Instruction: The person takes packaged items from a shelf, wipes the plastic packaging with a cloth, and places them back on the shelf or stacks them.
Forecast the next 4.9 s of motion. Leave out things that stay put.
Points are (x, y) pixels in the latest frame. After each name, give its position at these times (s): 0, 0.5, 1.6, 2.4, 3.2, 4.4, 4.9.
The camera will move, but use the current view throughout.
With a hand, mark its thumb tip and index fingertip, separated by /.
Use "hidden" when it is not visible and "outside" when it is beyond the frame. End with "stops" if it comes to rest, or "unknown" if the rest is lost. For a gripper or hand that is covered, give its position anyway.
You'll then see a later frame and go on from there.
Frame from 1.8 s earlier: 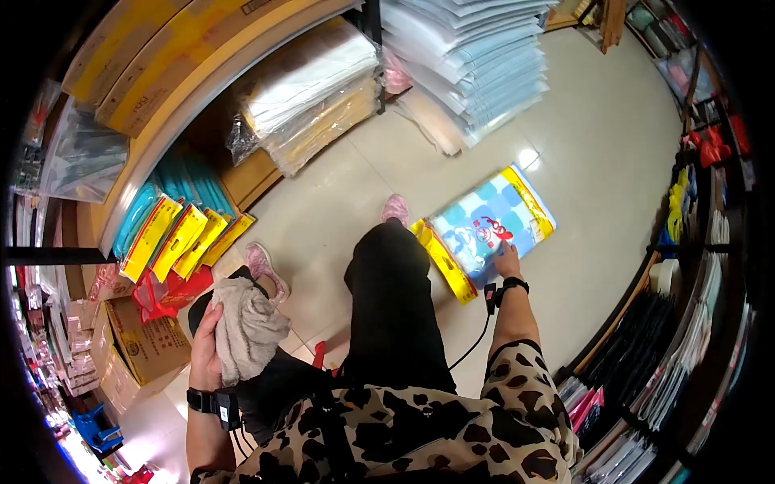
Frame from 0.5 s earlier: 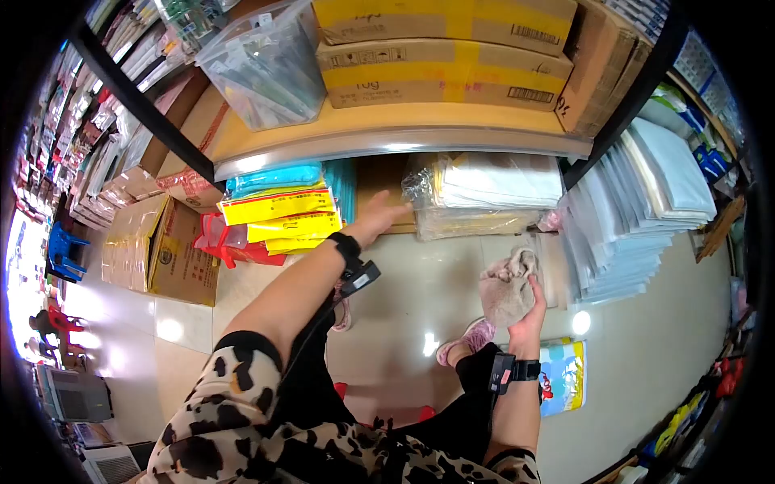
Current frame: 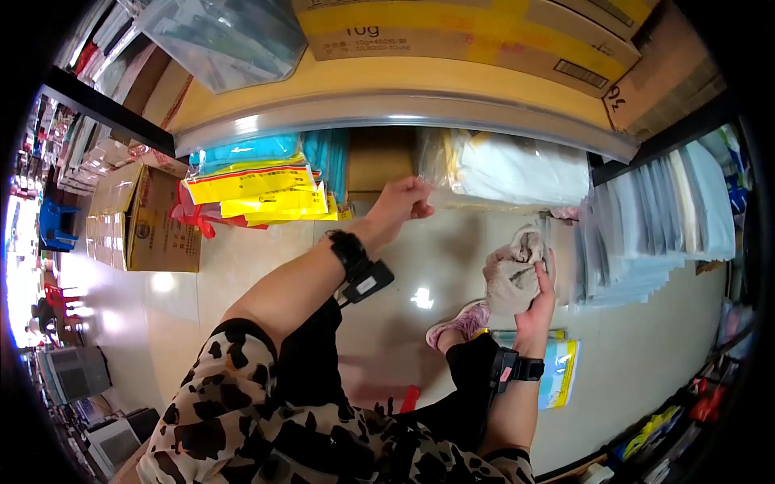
beige wiping cloth: (513, 271) (480, 259) (448, 483) (449, 446) hidden (487, 471) (558, 390)
plastic-wrapped yellow checked towel pack: (506, 169) (492, 191) (487, 383) (453, 415) (453, 387) (438, 441) (457, 407)
left hand: (428, 190)/(430, 190) (384, 213)/(391, 214) (396, 405)/(415, 387) (379, 473)/(389, 457) (351, 427)/(369, 411) (389, 469)/(422, 430) (385, 452)/(416, 418)
right hand: (540, 265)/(541, 248) (530, 234)/(497, 225) (492, 469)/(513, 440) (438, 472)/(447, 461) (508, 423)/(508, 407) outside (546, 404)/(553, 389)

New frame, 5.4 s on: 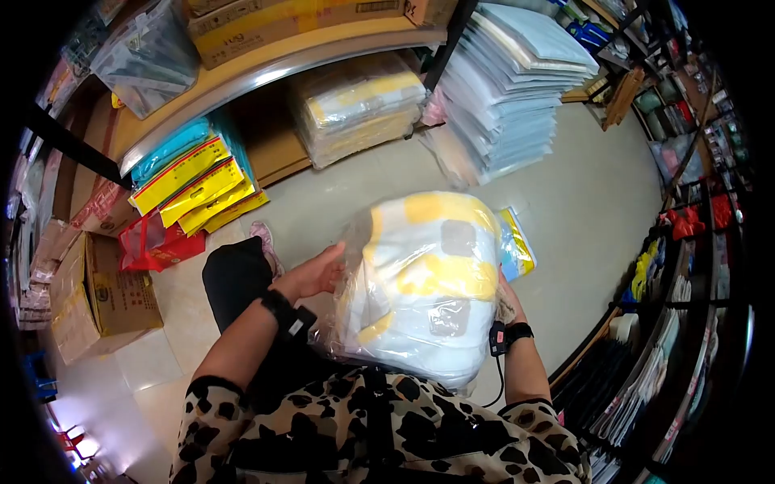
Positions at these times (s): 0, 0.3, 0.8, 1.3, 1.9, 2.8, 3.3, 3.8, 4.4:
beige wiping cloth: (519, 232) (540, 249) (587, 290) (476, 342) (442, 303) (442, 259) (229, 283) (351, 197) (449, 271)
plastic-wrapped yellow checked towel pack: (421, 286) (429, 281) (460, 200) (349, 290) (321, 318) (310, 314) (299, 295) (310, 297) (326, 292)
left hand: (342, 246)/(355, 255) (374, 227)/(390, 235) (327, 176)/(344, 129) (237, 325)/(230, 284) (240, 402)/(242, 369) (286, 402)/(282, 395) (272, 379)/(268, 375) (264, 372)/(270, 378) (253, 368)/(265, 364)
right hand: (504, 266)/(480, 265) (508, 256)/(489, 254) (588, 245)/(586, 201) (472, 311)/(481, 277) (456, 371)/(450, 318) (455, 299)/(446, 235) (260, 293)/(243, 285) (359, 218)/(344, 202) (455, 263)/(456, 239)

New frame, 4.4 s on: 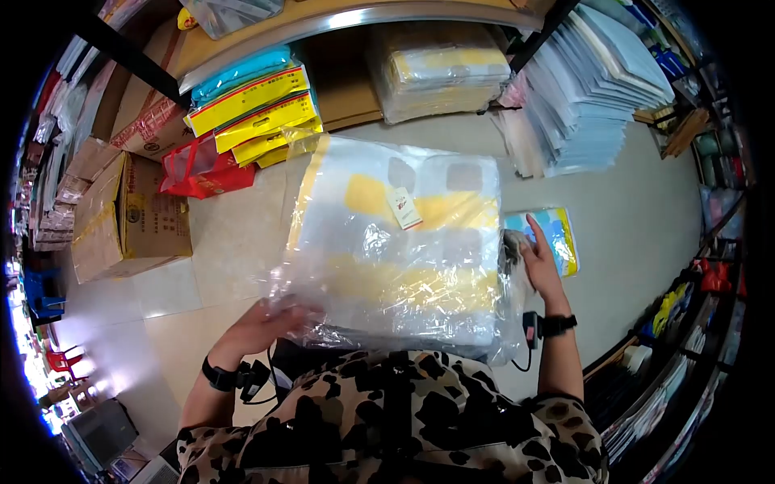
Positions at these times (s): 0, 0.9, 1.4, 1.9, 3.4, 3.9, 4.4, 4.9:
beige wiping cloth: (515, 252) (553, 368) (542, 384) (532, 374) (417, 245) (511, 234) (519, 290) (537, 331)
plastic-wrapped yellow checked towel pack: (397, 244) (402, 248) (401, 248) (406, 250) (399, 233) (395, 239) (400, 236) (472, 228)
left hand: (304, 311)/(316, 310) (191, 341)/(218, 284) (274, 342)/(270, 289) (293, 298)/(294, 304) (312, 278)/(280, 229) (310, 238)/(299, 217) (349, 217)/(362, 218) (573, 208)/(568, 203)
right hand: (523, 244)/(527, 221) (561, 349)/(551, 336) (531, 372)/(524, 360) (542, 340)/(531, 340) (447, 298)/(443, 267) (490, 272)/(508, 249) (513, 280)/(503, 274) (543, 303)/(525, 285)

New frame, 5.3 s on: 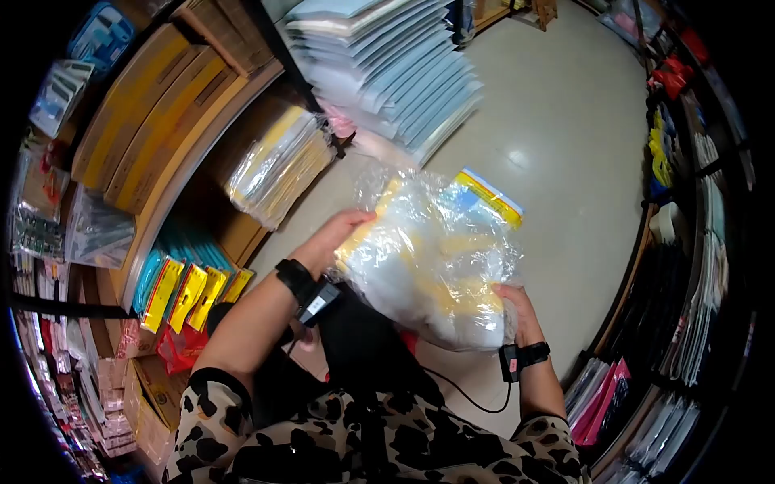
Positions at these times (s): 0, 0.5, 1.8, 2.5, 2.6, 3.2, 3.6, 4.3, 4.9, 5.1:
beige wiping cloth: (509, 322) (517, 287) (276, 199) (228, 242) (223, 242) (223, 245) (224, 244) (237, 252) (255, 241) (254, 234)
plastic-wrapped yellow checked towel pack: (430, 264) (472, 221) (426, 212) stops
plastic-wrapped yellow checked towel pack: (269, 157) (269, 157) (269, 157) (270, 163) (270, 162) (266, 160) (274, 158) (263, 177) (257, 174) (257, 173)
left hand: (373, 214)/(386, 224) (414, 195)/(406, 188) (237, 214)/(261, 202) (224, 238)/(228, 229) (220, 238)/(225, 229) (220, 239)/(225, 230) (220, 239)/(225, 230) (225, 236)/(230, 240) (232, 216)/(249, 215) (232, 216)/(249, 215)
right hand: (497, 286)/(485, 279) (517, 264)/(516, 263) (276, 210)/(285, 209) (251, 166)/(261, 172) (255, 165)/(263, 169) (248, 151)/(258, 154) (262, 155)/(266, 162) (259, 187)/(265, 192) (260, 194)/(264, 196) (256, 196)/(268, 202)

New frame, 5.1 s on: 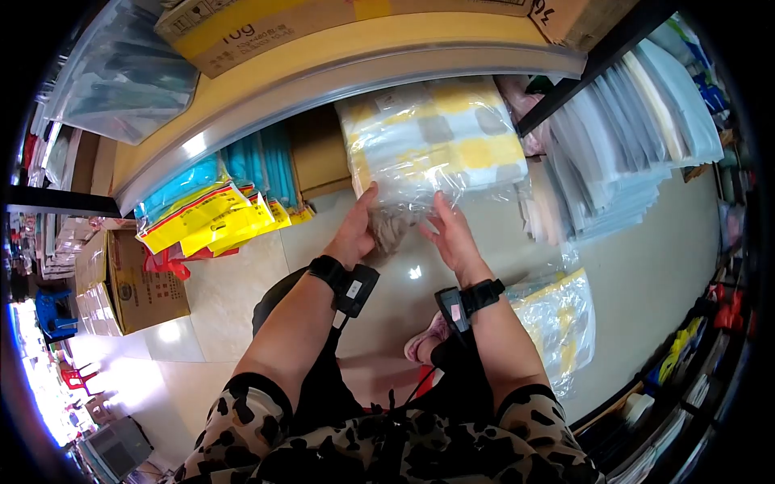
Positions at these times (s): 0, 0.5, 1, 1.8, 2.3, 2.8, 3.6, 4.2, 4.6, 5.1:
beige wiping cloth: (390, 230) (393, 240) (502, 222) (492, 348) (466, 454) outside outside (365, 356) (277, 434) (350, 239)
plastic-wrapped yellow checked towel pack: (434, 139) (429, 140) (441, 146) (394, 182) (268, 453) (261, 475) (255, 476) (275, 435) (258, 456) (285, 408)
left hand: (375, 182)/(394, 192) (379, 185)/(394, 194) (395, 187)/(389, 189) (307, 232)/(317, 231) (226, 460)/(223, 416) (246, 479)/(221, 425) (275, 465)/(257, 451) (274, 448)/(266, 432) (299, 470)/(290, 443) (301, 469)/(289, 441)
right hand: (437, 194)/(431, 197) (409, 229)/(406, 225) (549, 204)/(535, 196) (489, 188)/(466, 199) (427, 442)/(424, 401) (396, 476)/(397, 443) outside (341, 362)/(358, 335) (246, 452)/(209, 418) (350, 272)/(382, 249)

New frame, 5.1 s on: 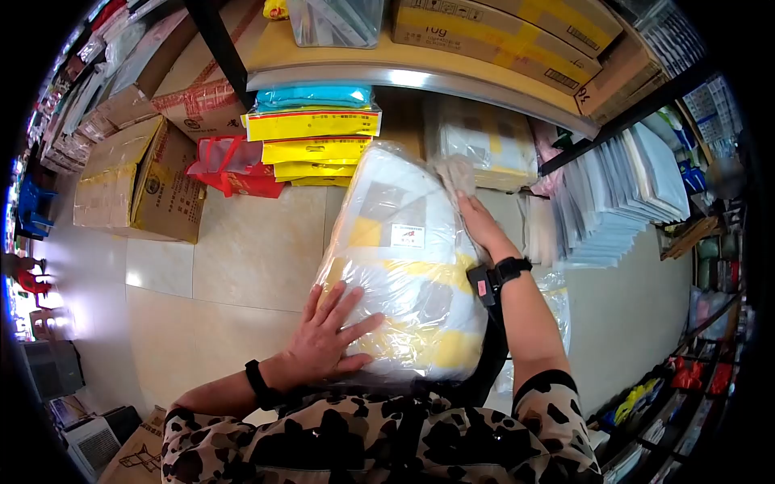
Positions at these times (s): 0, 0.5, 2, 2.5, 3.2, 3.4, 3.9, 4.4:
beige wiping cloth: (455, 179) hidden hidden hidden hidden (639, 382) (498, 295) (509, 306)
plastic-wrapped yellow checked towel pack: (402, 269) (393, 273) (403, 279) (414, 273) (595, 352) (526, 381) (442, 298) (456, 311)
left hand: (372, 360)/(377, 318) (350, 360)/(355, 321) (311, 333)/(327, 289) (330, 314)/(354, 290) (471, 424)/(504, 388) (414, 342)/(436, 344) (329, 279)/(354, 278) (376, 324)/(379, 281)
right hand: (459, 193)/(465, 198) (461, 301)/(438, 306) (487, 327)/(463, 322) (489, 328)/(469, 318) (662, 378)/(659, 365) (651, 340)/(646, 329) (474, 346)/(488, 329) (481, 361)/(492, 336)

